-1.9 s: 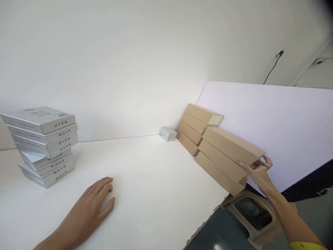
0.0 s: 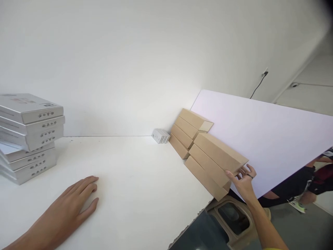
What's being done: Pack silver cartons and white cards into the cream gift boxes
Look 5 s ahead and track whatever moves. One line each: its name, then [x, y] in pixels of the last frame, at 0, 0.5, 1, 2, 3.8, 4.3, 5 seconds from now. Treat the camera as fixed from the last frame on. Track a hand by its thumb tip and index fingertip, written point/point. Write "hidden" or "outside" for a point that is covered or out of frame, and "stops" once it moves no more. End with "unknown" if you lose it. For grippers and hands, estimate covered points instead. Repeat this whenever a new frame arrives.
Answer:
tan and cream gift box: [221, 153] [222, 153] [218, 145] [205, 168] hidden hidden [125, 191]
silver carton: [30, 108] [30, 108] [30, 108] [30, 108] [30, 108] [30, 108] [42, 107]
silver carton: [32, 123] [32, 123] [32, 123] [32, 123] [32, 123] [32, 123] [43, 120]
right hand: [224, 172]/[244, 163] [224, 174]/[243, 165] [220, 169]/[239, 151] [202, 194]/[221, 184] unknown

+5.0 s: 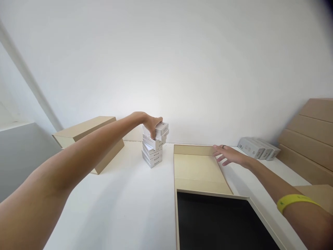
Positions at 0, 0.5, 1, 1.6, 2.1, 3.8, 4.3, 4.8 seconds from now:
tan and cream gift box: [213, 208] [219, 229] stops
silver carton: [158, 127] [191, 166] [203, 219] [202, 239] hidden hidden hidden hidden
silver carton: [159, 135] [207, 176] [288, 217] [239, 208] [233, 204] [194, 236] stops
silver carton: [156, 140] [156, 140] [156, 140] [156, 140] [156, 140] [189, 138] [238, 237] [237, 238]
left hand: [154, 140]/[160, 127] [190, 177]/[189, 154] outside/[201, 210] [213, 237]/[201, 223] unknown
right hand: [211, 146]/[214, 151] [204, 194]/[218, 137] [306, 240]/[317, 198] [249, 229]/[229, 180] [228, 182]/[243, 204] unknown

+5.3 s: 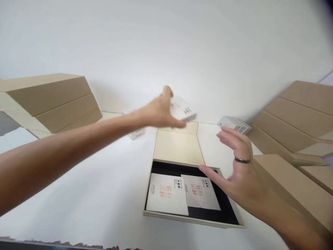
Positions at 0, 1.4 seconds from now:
silver carton: [181, 110] [203, 195]
left hand: [183, 127]/[170, 101] [137, 146]/[125, 139]
right hand: [206, 165]/[218, 136] [206, 209]/[195, 182]

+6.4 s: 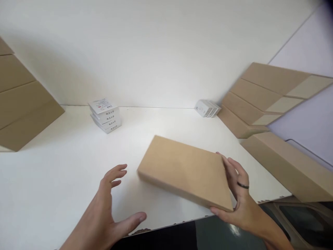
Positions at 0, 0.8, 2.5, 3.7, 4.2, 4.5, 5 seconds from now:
tan and cream gift box: [186, 172] [156, 174] [135, 159] [135, 159] [135, 159] [137, 163] [135, 159]
silver carton: [104, 108] [104, 108] [64, 106] [155, 172] [163, 160] [134, 166] [129, 164]
silver carton: [106, 116] [106, 116] [97, 126] [133, 167] [145, 167] [132, 184] [125, 183]
left hand: [136, 207]/[123, 176] [106, 211]/[100, 225] [85, 126]/[104, 129] [140, 144]/[156, 161] [100, 184]/[111, 147] [119, 212]/[117, 152] [121, 206]/[118, 153]

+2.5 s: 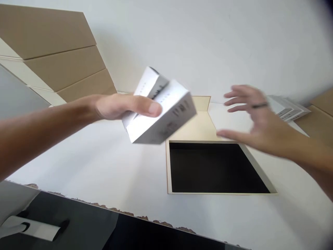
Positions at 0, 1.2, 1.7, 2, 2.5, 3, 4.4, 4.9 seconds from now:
tan and cream gift box: [213, 161] [213, 161] [213, 161] [203, 163] [194, 157] [188, 156] [179, 157] [180, 156]
silver carton: [146, 90] [234, 183] [226, 166] [187, 162] [181, 158] [185, 168] stops
silver carton: [164, 115] [196, 166] [196, 165] [181, 179] [172, 174] hidden hidden hidden
silver carton: [152, 108] [152, 108] [152, 108] [152, 108] [152, 108] [152, 108] [147, 109] [128, 112]
silver carton: [151, 115] [151, 115] [151, 115] [151, 115] [151, 115] [151, 115] [151, 115] [133, 121]
left hand: [167, 114]/[167, 118] [219, 144]/[230, 168] [162, 172]/[167, 137] [172, 203]/[172, 143] [170, 196]/[171, 144] [169, 195]/[169, 142] [168, 195]/[170, 140] [166, 196]/[171, 139]
right hand: [212, 131]/[224, 92] [229, 176]/[239, 149] [231, 182]/[226, 155] [194, 178]/[193, 159] [182, 177]/[187, 154] unknown

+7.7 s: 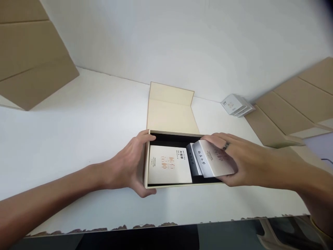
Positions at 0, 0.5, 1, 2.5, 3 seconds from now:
silver carton: [214, 158] [208, 157] [223, 149] [198, 168] [200, 168]
silver carton: [194, 160] [191, 160] [201, 165] hidden hidden
right hand: [221, 171]/[206, 147] [213, 175]/[198, 149] [225, 175]/[209, 127] [197, 187]/[197, 176] [194, 187]/[197, 178]

